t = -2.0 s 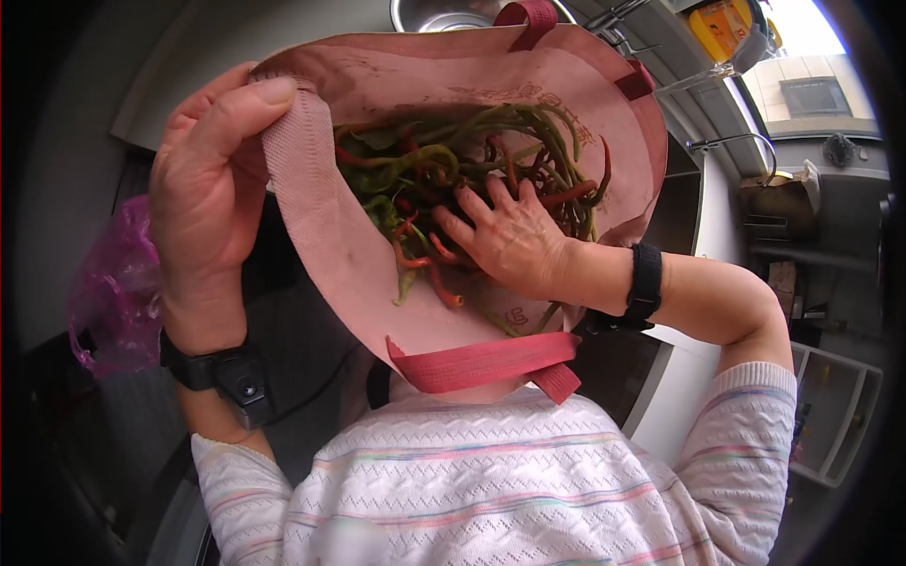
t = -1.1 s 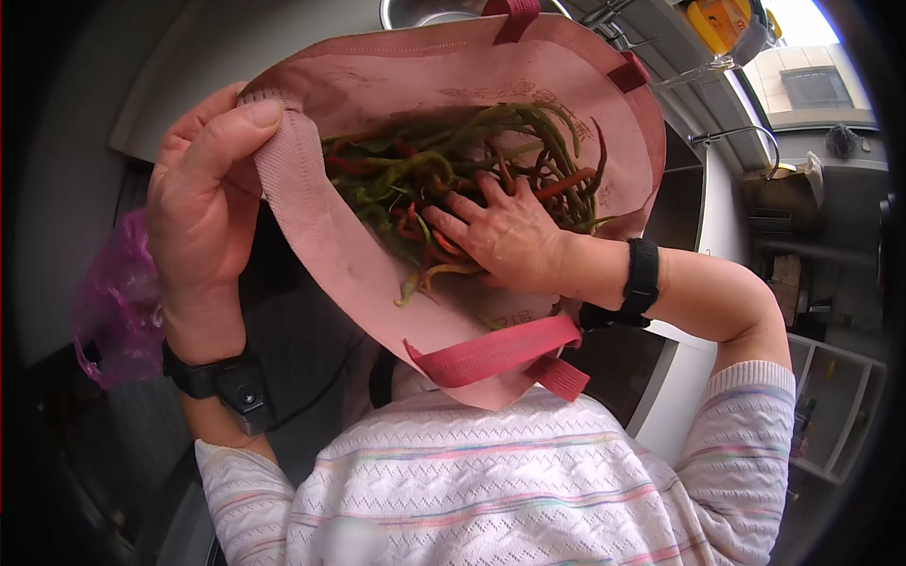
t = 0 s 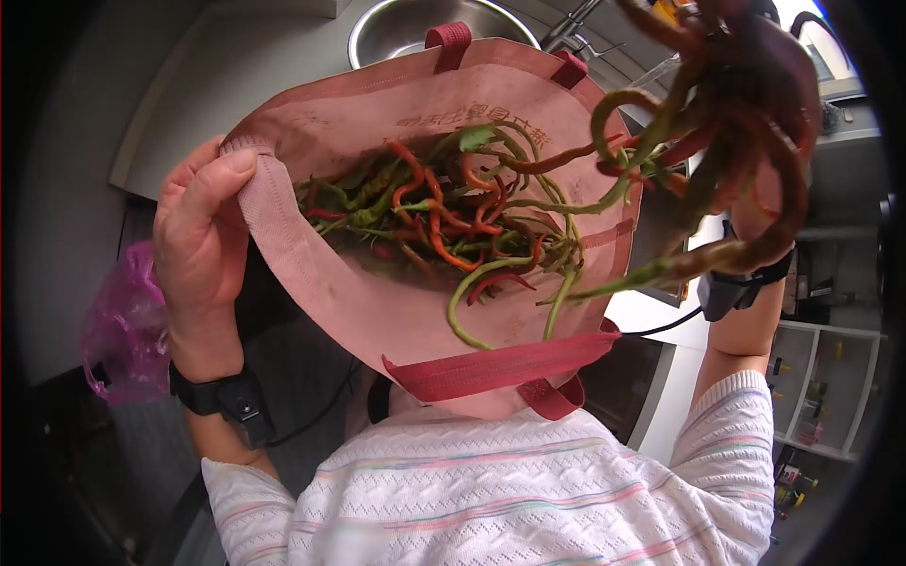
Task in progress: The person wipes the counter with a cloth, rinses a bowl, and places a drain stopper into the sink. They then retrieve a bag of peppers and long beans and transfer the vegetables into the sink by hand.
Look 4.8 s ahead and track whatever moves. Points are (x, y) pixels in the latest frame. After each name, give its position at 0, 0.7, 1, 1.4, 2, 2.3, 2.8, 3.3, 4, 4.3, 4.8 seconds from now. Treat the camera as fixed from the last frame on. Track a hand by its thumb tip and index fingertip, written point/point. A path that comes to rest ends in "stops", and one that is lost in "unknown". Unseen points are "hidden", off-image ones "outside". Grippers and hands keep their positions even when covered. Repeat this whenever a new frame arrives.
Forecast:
pink tote bag: (439, 226) (429, 232) (424, 233) (386, 241) (397, 223) (398, 222) (422, 228) (424, 247) (422, 244) (391, 246) (402, 245)
bunch of red and green peppers: (715, 120) (666, 184) hidden hidden hidden hidden hidden hidden hidden hidden hidden
bunch of red and green peppers: (432, 205) (429, 207) (417, 214) (412, 204) (466, 187) (535, 130) (605, 52) (813, 104) hidden hidden hidden
bunch of red and green peppers: hidden hidden hidden hidden hidden hidden hidden hidden hidden (423, 225) (513, 171)
left hand: (234, 159)/(267, 127) (231, 159)/(260, 123) (234, 159)/(265, 128) (225, 162)/(256, 138) (219, 154)/(246, 124) (215, 153)/(245, 130) (223, 155)/(252, 142) (227, 167)/(256, 141) (234, 166)/(263, 133) (228, 177)/(255, 150) (229, 173)/(256, 143)
right hand: (738, 86)/(716, 18) (694, 161)/(687, 121) (474, 220)/(418, 183) (464, 231)/(409, 169) (484, 212)/(463, 176) (527, 162)/(514, 123) (578, 91)/(571, 18) unknown

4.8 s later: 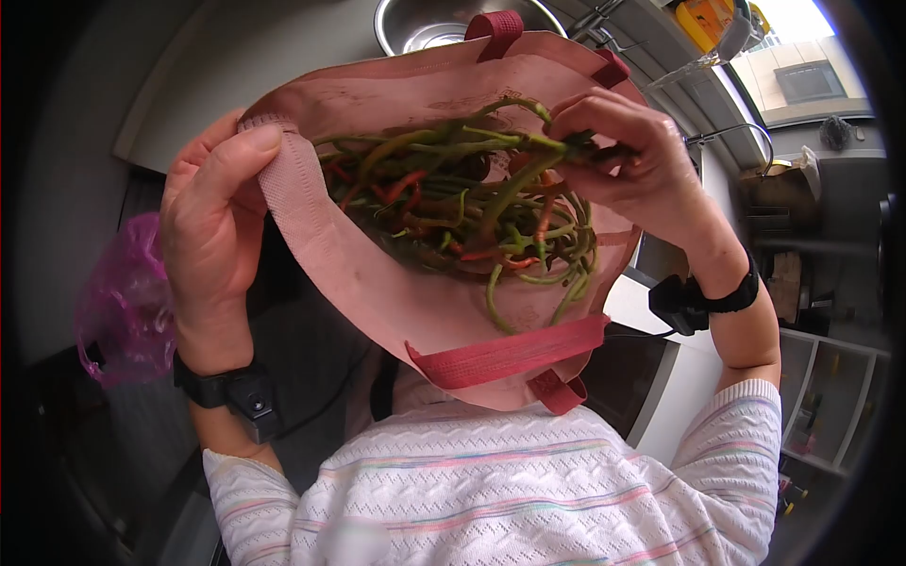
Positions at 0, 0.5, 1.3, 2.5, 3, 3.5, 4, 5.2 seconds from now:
pink tote bag: (446, 219) (460, 218) (454, 194) (471, 214) (465, 215) (446, 221) (454, 214) (442, 216)
bunch of red and green peppers: (559, 153) (763, 142) hidden hidden hidden hidden hidden hidden
bunch of red and green peppers: hidden hidden (424, 216) (768, 188) hidden hidden hidden hidden
bunch of red and green peppers: hidden hidden hidden hidden hidden (516, 187) (718, 185) hidden
long green pepper: hidden hidden hidden hidden hidden hidden (584, 163) (602, 153)
left hand: (256, 128)/(288, 98) (258, 129)/(291, 83) (250, 141)/(286, 100) stops
right hand: (569, 172)/(558, 141) (803, 161)/(795, 128) (430, 249)/(411, 227) (806, 150)/(782, 126) (741, 146)/(739, 130) (538, 221)/(529, 208) (794, 179)/(778, 177) (646, 153)/(627, 131)

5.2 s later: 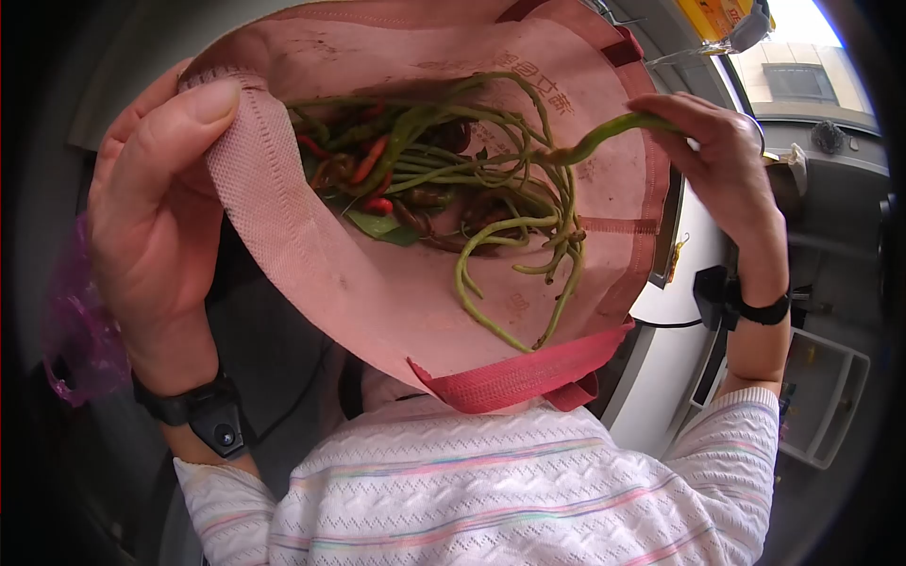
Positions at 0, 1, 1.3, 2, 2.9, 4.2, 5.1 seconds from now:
pink tote bag: (436, 198) (410, 180) (419, 181) (413, 181) (419, 193) (464, 177) (453, 181)
bunch of red and green peppers: (474, 226) (458, 220) (446, 221) (436, 204) (511, 171) (628, 54) hidden
bunch of red and green peppers: hidden hidden hidden hidden (351, 154) (366, 112) (387, 135)
left hand: (188, 105)/(245, 40) (170, 96)/(227, 49) (175, 90)/(232, 39) (175, 96)/(225, 40) (161, 103)/(214, 52) (209, 76)/(271, 32) (212, 81)/(270, 29)
right hand: (657, 136)/(639, 110) (498, 249)/(468, 214) (481, 244)/(453, 216) (462, 230)/(450, 198) (530, 210)/(504, 175) (627, 71)/(609, 40) (475, 147)/(466, 144)

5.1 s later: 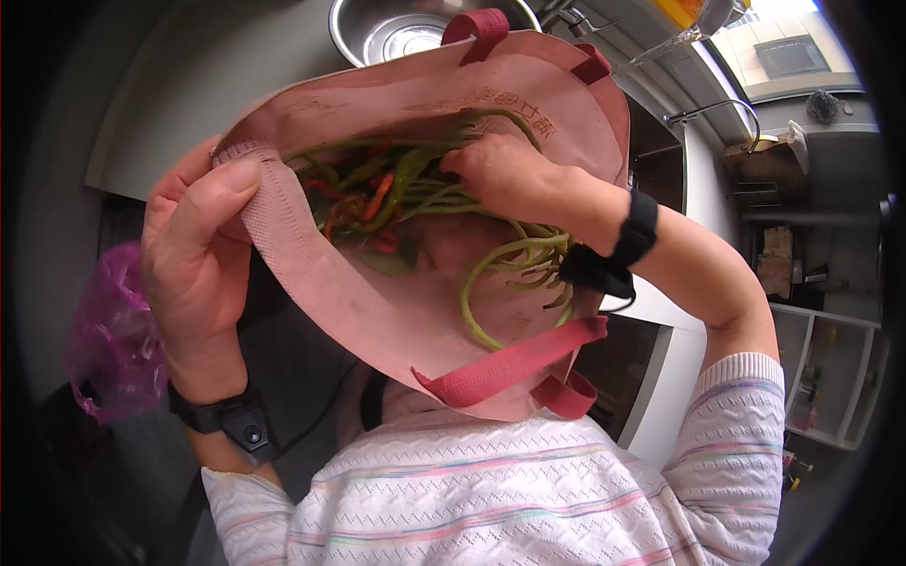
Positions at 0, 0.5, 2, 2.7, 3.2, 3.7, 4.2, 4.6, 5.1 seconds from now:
pink tote bag: (432, 226) (425, 228) (430, 216) (499, 220) (488, 217) (436, 219) (423, 222) (424, 243) (424, 247)
bunch of red and green peppers: (375, 195) (372, 182) (357, 194) (776, 174) (692, 162) hidden hidden hidden hidden
left hand: (231, 167)/(269, 115) (247, 157)/(291, 127) (234, 174)/(270, 125) (218, 186)/(258, 131) (222, 199)/(257, 145) (231, 182)/(262, 135) (229, 192)/(262, 139) (206, 242)/(238, 184) unknown
right hand: (467, 180)/(460, 177) (463, 167)/(448, 157) (399, 230)/(349, 198) (795, 197)/(776, 126) (691, 164)/(688, 140) (414, 171)/(400, 160) (350, 185)/(343, 183) (339, 196)/(333, 189) (346, 203)/(335, 199)

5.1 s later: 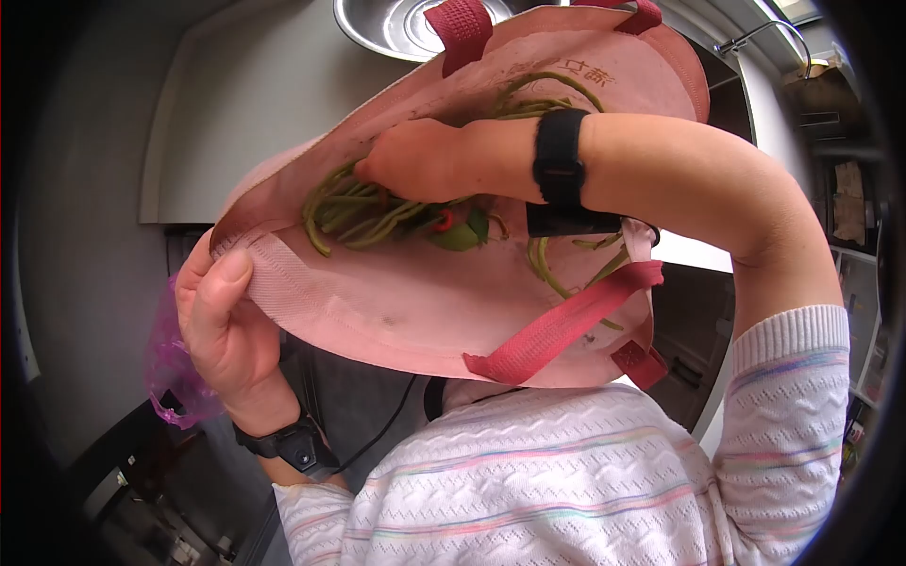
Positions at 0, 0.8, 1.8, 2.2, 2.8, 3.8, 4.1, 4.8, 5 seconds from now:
pink tote bag: (463, 224) (459, 233) (463, 237) (454, 207) (463, 195) (576, 255) (556, 282) (331, 444) (254, 469)
small bunch of red and orange peppers: (362, 170) (447, 153) hidden hidden hidden hidden hidden hidden hidden
right hand: (391, 188)/(380, 185) (480, 164)/(450, 136) (464, 226)/(453, 211) (449, 229)/(428, 217) (495, 239)/(491, 230) (759, 126)/(758, 91) (711, 158)/(711, 133) (401, 410)/(380, 402) (240, 487)/(228, 474)

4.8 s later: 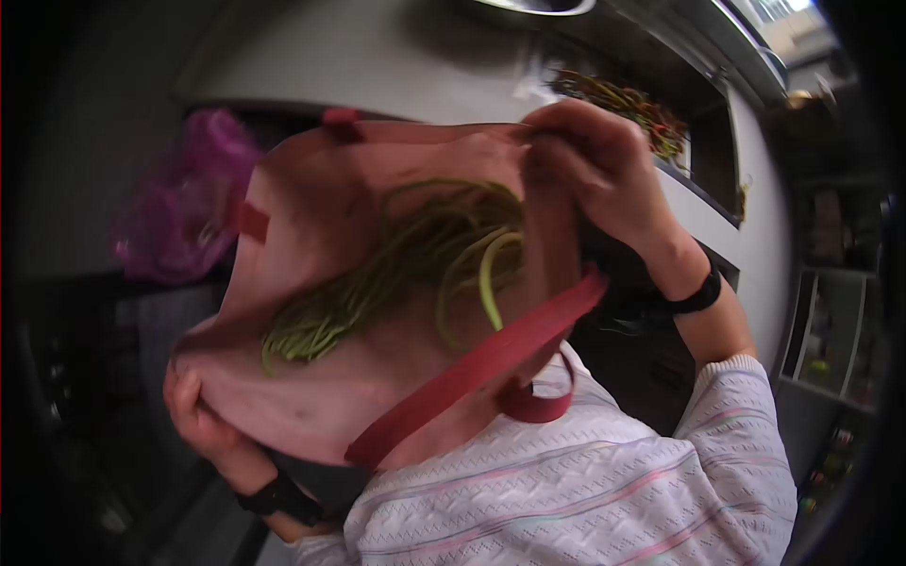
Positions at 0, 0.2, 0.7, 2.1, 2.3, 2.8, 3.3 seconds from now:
pink tote bag: (396, 290) (228, 414) (150, 425) (49, 265) (48, 240) (63, 188) (66, 159)
left hand: (182, 375)/(185, 336) (203, 442)/(203, 429) (152, 469)/(152, 460) (60, 278)/(51, 269) (56, 247)/(56, 242) (62, 189)/(63, 190) (64, 160)/(64, 161)
right hand: (538, 154)/(517, 142) (206, 388)/(192, 366) (117, 323)/(117, 320) (42, 254)/(42, 256) (42, 222)/(42, 224) (61, 141)/(64, 138) (70, 108)/(72, 109)

